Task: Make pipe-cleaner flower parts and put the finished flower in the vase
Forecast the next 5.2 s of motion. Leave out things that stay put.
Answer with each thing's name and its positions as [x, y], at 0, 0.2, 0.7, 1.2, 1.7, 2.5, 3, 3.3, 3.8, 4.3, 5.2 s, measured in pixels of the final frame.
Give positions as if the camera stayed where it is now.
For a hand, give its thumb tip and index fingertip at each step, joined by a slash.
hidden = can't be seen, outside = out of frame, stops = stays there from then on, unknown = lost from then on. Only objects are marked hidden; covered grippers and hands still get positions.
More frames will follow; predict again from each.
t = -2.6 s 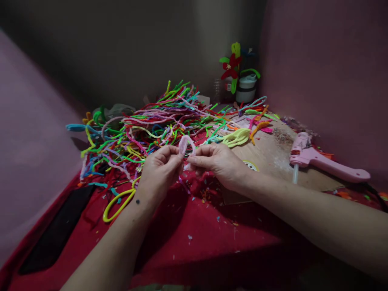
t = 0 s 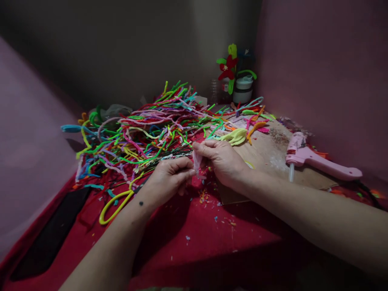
light pink pipe cleaner: [197, 160] [191, 153] [185, 164] [185, 164] [184, 167] [184, 158] [183, 163] [185, 163] [184, 166] [185, 159] [183, 162]
left hand: [198, 171]/[192, 181] [194, 166]/[193, 171] [186, 162]/[187, 158] [189, 161]/[188, 161] [185, 162]/[184, 167] [190, 161]/[188, 165] [191, 164]/[188, 168] [190, 164]/[190, 166] [188, 168]/[188, 171] [188, 163]/[188, 164] [194, 167]/[189, 167]
right hand: [192, 140]/[200, 158] [187, 151]/[190, 161] [179, 172]/[191, 180] [183, 172]/[192, 180] [185, 173]/[191, 181] [191, 166]/[192, 171] [188, 167]/[190, 172] [185, 164]/[189, 170] [186, 170]/[189, 173] [187, 170]/[193, 171] [195, 166]/[189, 168]

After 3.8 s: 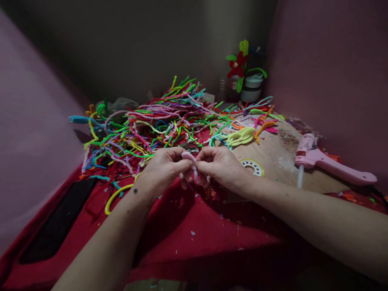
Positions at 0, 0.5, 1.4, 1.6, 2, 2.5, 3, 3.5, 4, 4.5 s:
light pink pipe cleaner: [192, 161] [193, 154] [191, 158] [189, 159] [190, 156] [194, 154] [196, 158] [194, 172] [192, 172] [193, 164]
left hand: [195, 163]/[196, 166] [196, 158]/[196, 159] [201, 163]/[196, 163] [201, 164]/[194, 163] [196, 165]/[196, 162] [197, 162]/[196, 162] [195, 157]/[197, 152] [192, 157]/[193, 162] [197, 160]/[192, 168] [185, 142]/[186, 155]
right hand: [194, 165]/[196, 168] [194, 165]/[200, 167] [202, 162]/[195, 164] [202, 164]/[196, 166] [195, 164]/[197, 162] [192, 161]/[198, 165] [192, 166]/[201, 168] [190, 174]/[198, 178] [188, 172]/[195, 179] [187, 163]/[200, 172]

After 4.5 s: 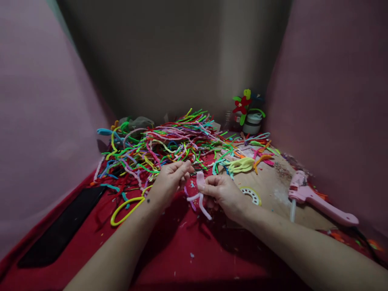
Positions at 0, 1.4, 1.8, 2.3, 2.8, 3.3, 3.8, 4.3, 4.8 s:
light pink pipe cleaner: [201, 186] [207, 173] [207, 177] [205, 175] stops
left hand: [196, 167]/[195, 177] [207, 178]/[206, 178] [209, 178]/[202, 186] [206, 178]/[201, 185] [205, 177]/[202, 180] stops
right hand: [196, 185]/[205, 195] [205, 173]/[208, 182] [209, 171]/[207, 177] [206, 173]/[207, 178] [208, 180]/[207, 175] [204, 176]/[205, 177] stops

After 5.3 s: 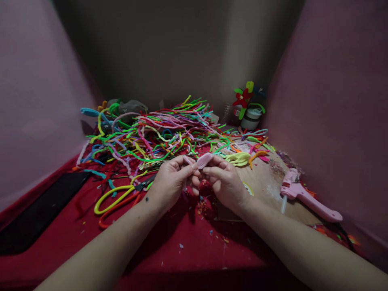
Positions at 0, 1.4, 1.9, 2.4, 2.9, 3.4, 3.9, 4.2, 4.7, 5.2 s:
light pink pipe cleaner: [202, 162] [200, 168] [204, 165] [209, 166] [204, 169] [207, 166] [205, 166] [209, 165] [201, 144] hidden
left hand: [200, 164]/[197, 168] [201, 169]/[197, 175] [202, 168]/[198, 173] [196, 178]/[205, 176] [202, 173]/[197, 184] [198, 172]/[199, 172] [201, 175]/[198, 182] [193, 174]/[195, 174] [194, 154]/[191, 161] [223, 139]/[220, 142]
right hand: [202, 168]/[200, 167] [204, 161]/[201, 169] [197, 168]/[197, 173] [201, 170]/[202, 173] [203, 171]/[200, 178] [203, 170]/[205, 174] [201, 170]/[200, 175] [200, 169]/[203, 174] [198, 167]/[200, 173] [198, 174]/[199, 180]

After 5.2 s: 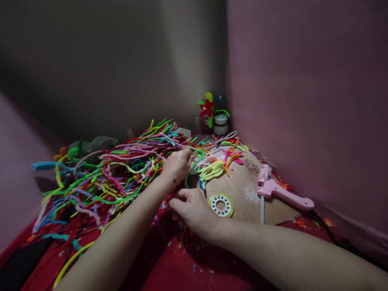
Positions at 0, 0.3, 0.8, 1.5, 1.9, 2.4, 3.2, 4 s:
light pink pipe cleaner: hidden hidden hidden [186, 138] [187, 164] [165, 191] [163, 191] [152, 198]
left hand: [193, 156]/[193, 158] [168, 156]/[169, 156] [186, 144]/[188, 145] [169, 143]/[168, 144] [163, 173]/[162, 178] [172, 207]/[174, 209] [168, 200]/[169, 207] [155, 192]/[156, 200]
right hand: [171, 205]/[172, 212] [166, 208]/[169, 219] [167, 207]/[169, 218] [166, 210]/[167, 220] [176, 181]/[174, 192] [181, 177]/[179, 180] [169, 212]/[173, 226] [164, 207]/[168, 220]

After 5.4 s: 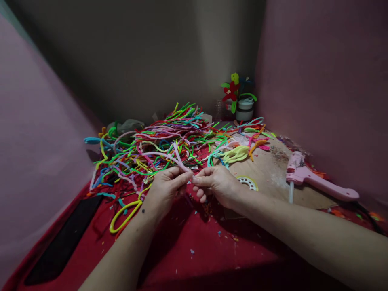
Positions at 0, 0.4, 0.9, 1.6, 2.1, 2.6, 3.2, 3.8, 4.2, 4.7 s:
light pink pipe cleaner: [184, 168] [183, 168] [183, 168] [184, 169] [187, 171] [188, 181] [191, 176] [188, 175] [186, 177] [192, 187]
left hand: [192, 172]/[192, 174] [191, 172]/[191, 176] [192, 171]/[189, 179] [190, 169]/[187, 174] [193, 173]/[191, 179] [191, 183]/[195, 183] [190, 177]/[188, 170] [191, 177]/[189, 187] [185, 174]/[183, 183] [192, 183]/[184, 195]

